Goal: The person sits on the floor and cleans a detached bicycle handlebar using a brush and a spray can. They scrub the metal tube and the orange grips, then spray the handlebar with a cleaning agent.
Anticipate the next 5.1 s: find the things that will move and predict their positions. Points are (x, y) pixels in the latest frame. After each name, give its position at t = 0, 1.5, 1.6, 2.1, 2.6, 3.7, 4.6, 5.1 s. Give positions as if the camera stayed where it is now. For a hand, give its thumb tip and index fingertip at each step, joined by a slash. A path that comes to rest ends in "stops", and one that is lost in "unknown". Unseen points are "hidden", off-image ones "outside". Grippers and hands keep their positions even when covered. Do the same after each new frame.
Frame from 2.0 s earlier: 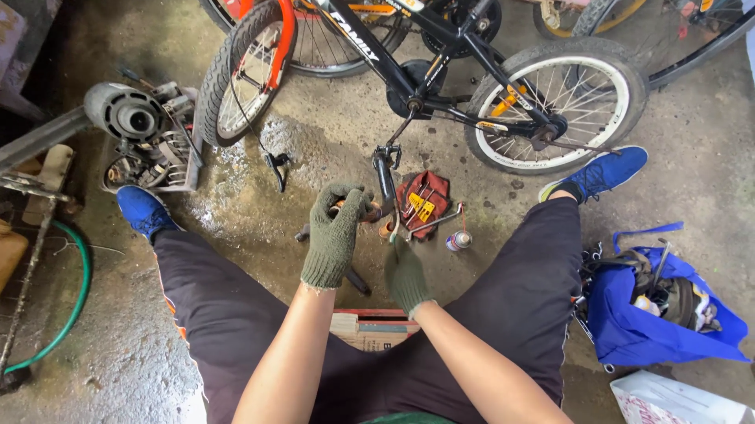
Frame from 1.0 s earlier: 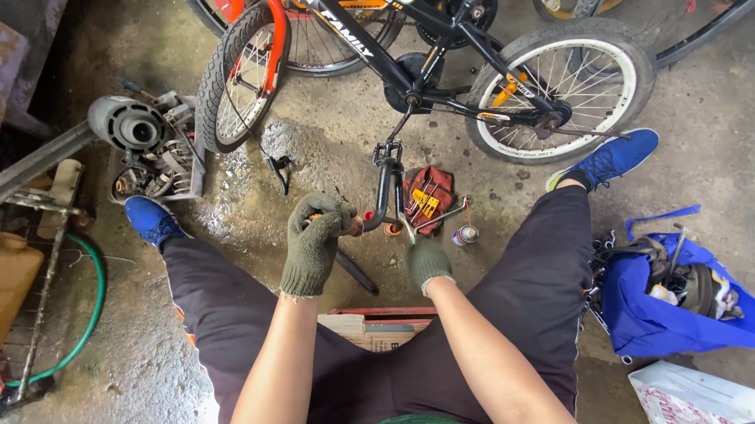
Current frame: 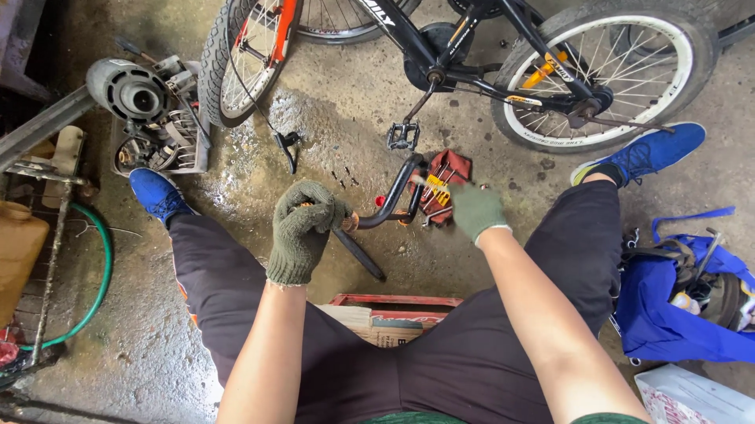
black handlebar with orange grips: (390, 200) (398, 200) (400, 200) (400, 204) (387, 208) (379, 207) (400, 171) (394, 158)
green and white toothbrush: (434, 187) (444, 186) (444, 191) (477, 174) (458, 201) (449, 211) (501, 207) (491, 216)
left hand: (322, 206)/(315, 206) (336, 200)/(337, 194) (337, 201)/(339, 194) (337, 204)/(341, 192) (297, 183)/(308, 172) (271, 160)/(289, 165) (389, 195)/(391, 188) (415, 202)/(415, 189)
right hand: (462, 200)/(456, 197) (464, 210)/(463, 216) (463, 210)/(461, 213) (484, 196)/(485, 181) (459, 216)/(460, 218) (457, 236)/(462, 240) (470, 225)/(499, 225) (472, 236)/(487, 236)

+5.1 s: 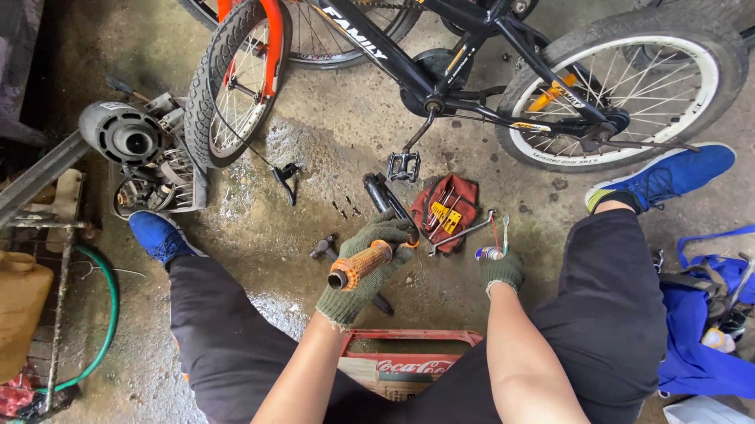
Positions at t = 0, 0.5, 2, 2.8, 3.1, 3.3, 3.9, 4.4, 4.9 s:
black handlebar with orange grips: (383, 206) (346, 225) (302, 214) (311, 224) (305, 232) (290, 255) (284, 269) (286, 268) (291, 265)
green and white toothbrush: (505, 234) (551, 191) (534, 205) (570, 233) (535, 277) (528, 291) (481, 327) (478, 319) (473, 318)
blue and white spray can with red straw: (490, 254) (497, 193) (454, 266) (485, 297) (462, 312) (463, 310) (445, 308) (446, 301) (449, 298)
left hand: (409, 253)/(408, 240) (381, 213)/(354, 211) (171, 235)/(197, 234) (173, 243)/(204, 247) (135, 248)/(176, 253) (87, 289)/(158, 275) (76, 300)/(157, 286) (88, 295)/(162, 281) (103, 289)/(172, 277)
right hand: (485, 256)/(501, 256) (497, 211)/(525, 199) (442, 243)/(480, 193) (478, 270)/(506, 225) (450, 300)/(481, 249) (452, 306)/(484, 267) (424, 319)/(449, 271) (426, 307)/(452, 265) (431, 295)/(454, 261)

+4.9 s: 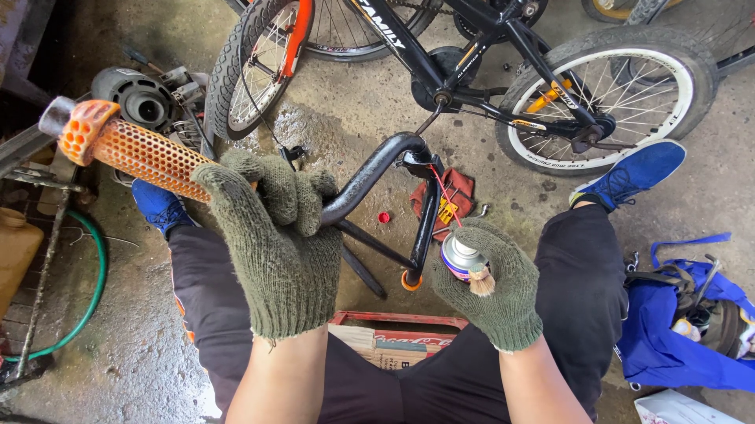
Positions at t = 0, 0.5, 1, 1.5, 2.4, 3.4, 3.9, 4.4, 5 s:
black handlebar with orange grips: (361, 185) (361, 185) (362, 184) (361, 183) (360, 182) (383, 184) (381, 184) (381, 170) (386, 166)
green and white toothbrush: (480, 279) (482, 277) (482, 275) (476, 274) (472, 272) (494, 215) (490, 224) (471, 240) (459, 249)
left hand: (213, 180)/(257, 187) (216, 176)/(263, 187) (222, 174)/(264, 186) (225, 172)/(265, 184) (238, 169)/(272, 181) (352, 166)/(345, 184) (323, 158)/(337, 176) (314, 157)/(332, 166) (330, 157)/(339, 163)
right hand: (442, 261)/(466, 227) (439, 261)/(467, 225) (440, 261)/(468, 226) (450, 260)/(467, 225) (437, 259)/(469, 225) (483, 227)/(510, 209) (478, 236)/(499, 222) (465, 253)/(480, 244) (456, 262)/(460, 266)

